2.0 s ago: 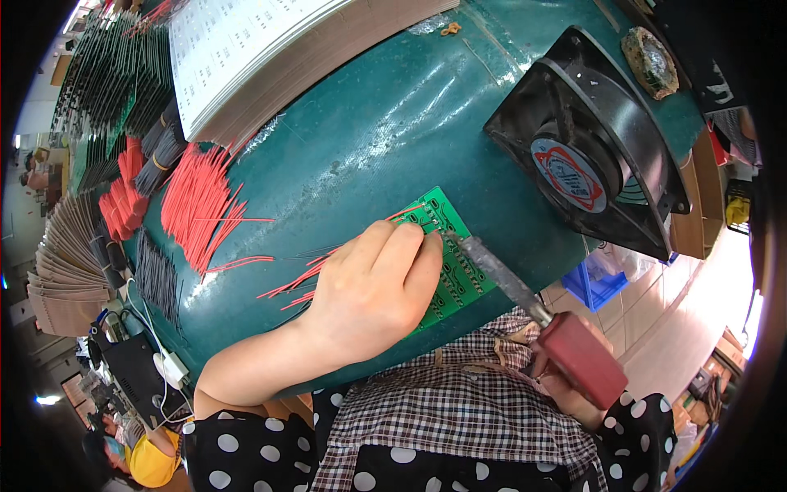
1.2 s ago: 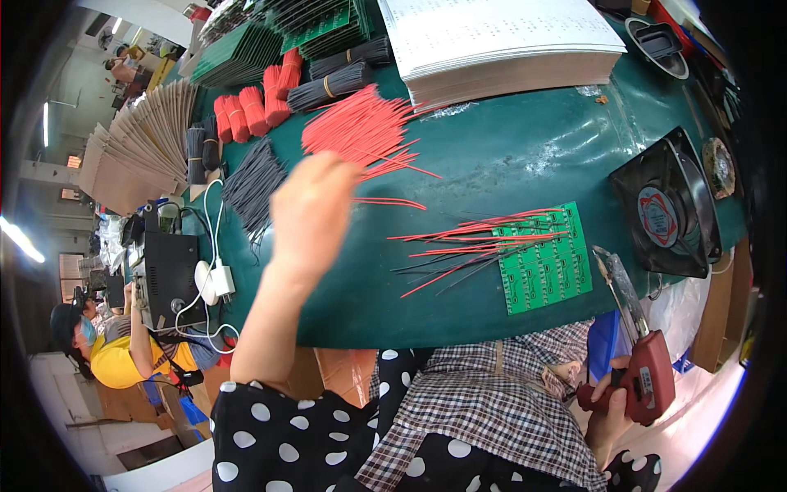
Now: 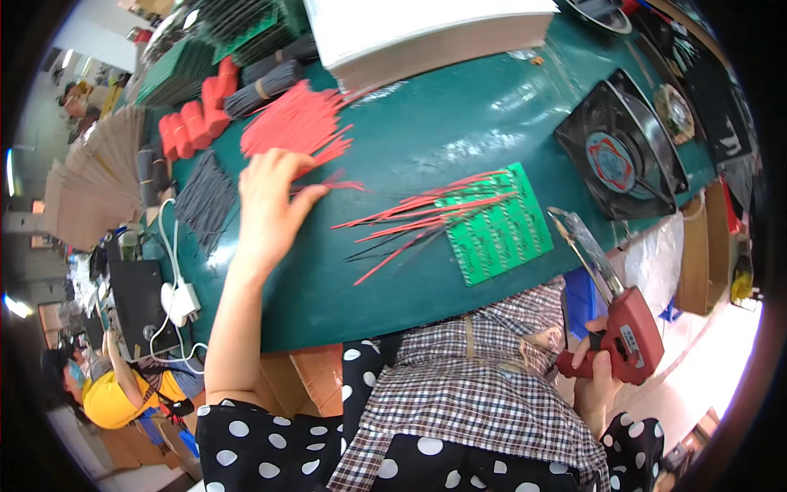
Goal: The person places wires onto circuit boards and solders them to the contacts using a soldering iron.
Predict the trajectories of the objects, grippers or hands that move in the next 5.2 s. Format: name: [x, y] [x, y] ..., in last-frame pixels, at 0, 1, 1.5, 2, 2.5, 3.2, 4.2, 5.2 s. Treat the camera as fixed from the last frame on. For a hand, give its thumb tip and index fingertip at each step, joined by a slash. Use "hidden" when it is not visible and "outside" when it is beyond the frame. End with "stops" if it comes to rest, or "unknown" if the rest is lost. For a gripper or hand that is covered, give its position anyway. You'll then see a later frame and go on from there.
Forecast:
red soldering gun: [623, 310] [623, 307] [622, 303] [618, 305] [621, 303] [577, 290] [562, 285] [534, 310]
small bunch of red wires: hidden hidden [284, 145] [282, 137] [260, 182] [472, 346] [463, 369] [460, 355]
pair of red wires: [332, 186] [304, 166] [312, 172] [312, 172] [312, 172] hidden hidden hidden
left hand: [318, 192]/[309, 168] [297, 156]/[286, 158] [292, 139]/[295, 141] [285, 136]/[290, 133] [244, 172]/[249, 158] [498, 346]/[504, 353] [509, 359]/[511, 358] [504, 345]/[514, 345]
right hand: [599, 355]/[613, 312] [601, 351]/[614, 312] [599, 348]/[615, 308] [592, 350]/[607, 307] [596, 346]/[611, 304] [563, 321]/[592, 280] [514, 355]/[540, 285] [536, 345]/[553, 300]

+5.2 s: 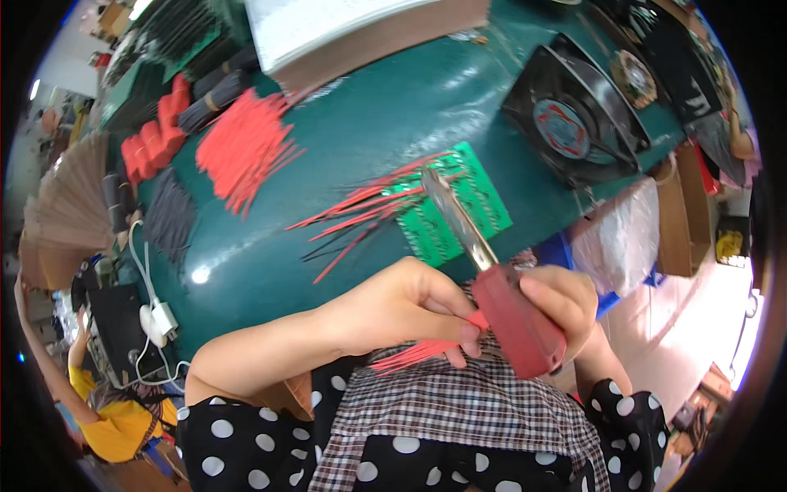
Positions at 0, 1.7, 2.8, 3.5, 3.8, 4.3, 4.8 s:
red soldering gun: [502, 293] [592, 312] [556, 320] [557, 317] [570, 311] stops
small bunch of red wires: [428, 346] [366, 264] [357, 270] [357, 269] [358, 268] [358, 265] [365, 247]
left hand: [472, 332]/[484, 331] [398, 277]/[410, 251] [391, 271]/[400, 244] [390, 267]/[398, 243] [390, 267]/[400, 246] [392, 269]/[404, 243] [403, 260]/[415, 230]
right hand: [509, 329]/[519, 281] [575, 315]/[564, 314] [532, 380]/[529, 333] [534, 373]/[532, 328] [546, 364]/[546, 316] [555, 363]/[546, 311] [548, 362]/[546, 307]

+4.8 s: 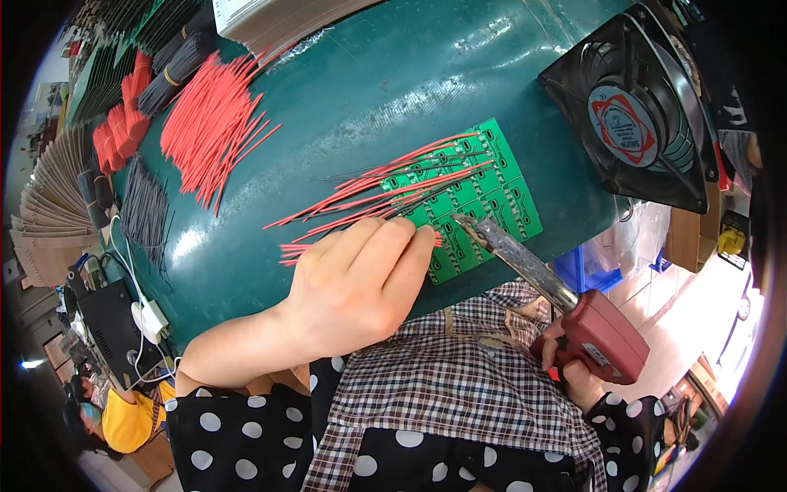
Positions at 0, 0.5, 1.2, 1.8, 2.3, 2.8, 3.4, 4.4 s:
red soldering gun: [585, 316] [575, 320] [561, 325] [591, 312] [579, 317] [584, 321] [598, 305] [586, 312]
small bunch of red wires: [360, 248] [362, 252] [357, 255] [374, 245] [380, 242] [379, 245] [381, 239] [398, 232]
left hand: [406, 262]/[423, 229] [409, 259]/[426, 234] [399, 257]/[420, 235] [417, 252]/[438, 230] [419, 251]/[445, 223] [418, 252]/[444, 224] [428, 241]/[439, 222] [443, 239]/[465, 214]
right hand: [556, 374]/[559, 307] [542, 377]/[549, 325] [550, 372]/[540, 336] [560, 374]/[570, 300] [533, 366]/[544, 331] [547, 376]/[563, 308] [585, 362]/[568, 302] [549, 368]/[554, 325]

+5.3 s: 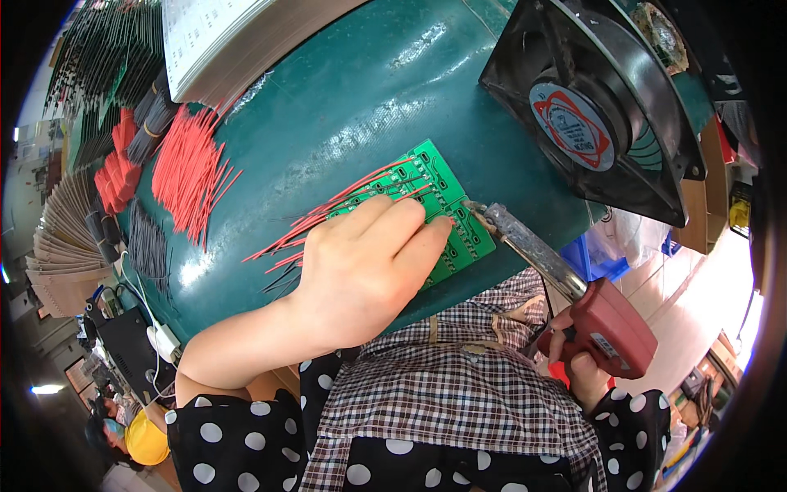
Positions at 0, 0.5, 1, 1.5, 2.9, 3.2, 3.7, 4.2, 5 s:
red soldering gun: [592, 304] [584, 307] [586, 316] [605, 331] [726, 324] [716, 303] [710, 312] [705, 320] [693, 317]
small bunch of red wires: [369, 242] [368, 241] [367, 243] [366, 230] [236, 176] hidden hidden hidden hidden
left hand: [415, 253]/[435, 225] [415, 238]/[434, 223] [418, 236]/[432, 226] [423, 229]/[426, 219] [238, 195]/[223, 186] [179, 259]/[157, 248] [175, 271]/[169, 267] [179, 248]/[173, 240] [157, 233]/[160, 227]
right hand: [574, 367]/[559, 310] [544, 371]/[561, 307] [549, 373]/[558, 311] [537, 379]/[554, 346] [715, 307]/[735, 307] [713, 294]/[730, 290] unknown

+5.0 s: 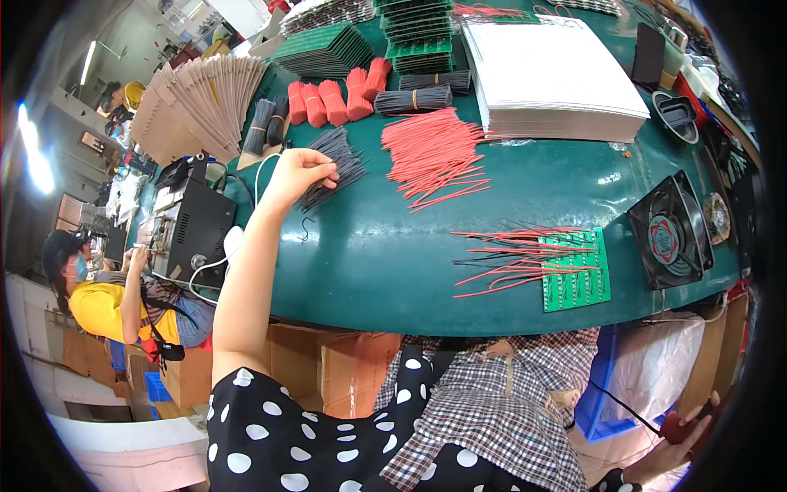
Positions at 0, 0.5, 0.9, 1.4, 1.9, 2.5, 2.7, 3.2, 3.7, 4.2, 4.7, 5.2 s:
red soldering gun: [689, 430] [669, 412] [606, 344] [647, 377] [615, 399] [606, 407] [607, 402] [604, 402] [594, 409] [599, 428] [591, 412] [603, 413]
small bunch of black wires: [320, 187] [497, 320] [537, 356] [517, 284] [491, 292] stops
left hand: [331, 167]/[332, 166] [506, 298]/[511, 297] [561, 357]/[559, 362] [529, 297]/[538, 291] [504, 311]/[528, 289] [502, 318]/[529, 297] stops

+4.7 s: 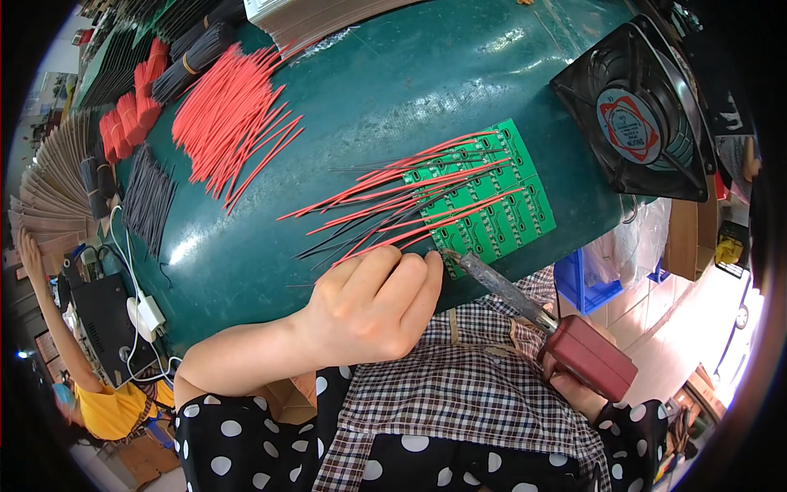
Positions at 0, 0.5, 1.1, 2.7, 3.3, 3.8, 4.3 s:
red soldering gun: [567, 336] [582, 330] [590, 326] [593, 322] [577, 324] [604, 318] [576, 325]
small bunch of black wires: [368, 272] [367, 272] [385, 262] [398, 251] [404, 251] stops
left hand: [400, 292]/[425, 255] [400, 287]/[424, 257] [425, 283]/[447, 247] [437, 266]/[462, 237] stops
right hand: [535, 386]/[559, 326] [538, 380]/[552, 338] [550, 371]/[558, 338] [550, 373]/[573, 318] [545, 378]/[562, 325] [578, 372]/[576, 317] [544, 380]/[561, 328]

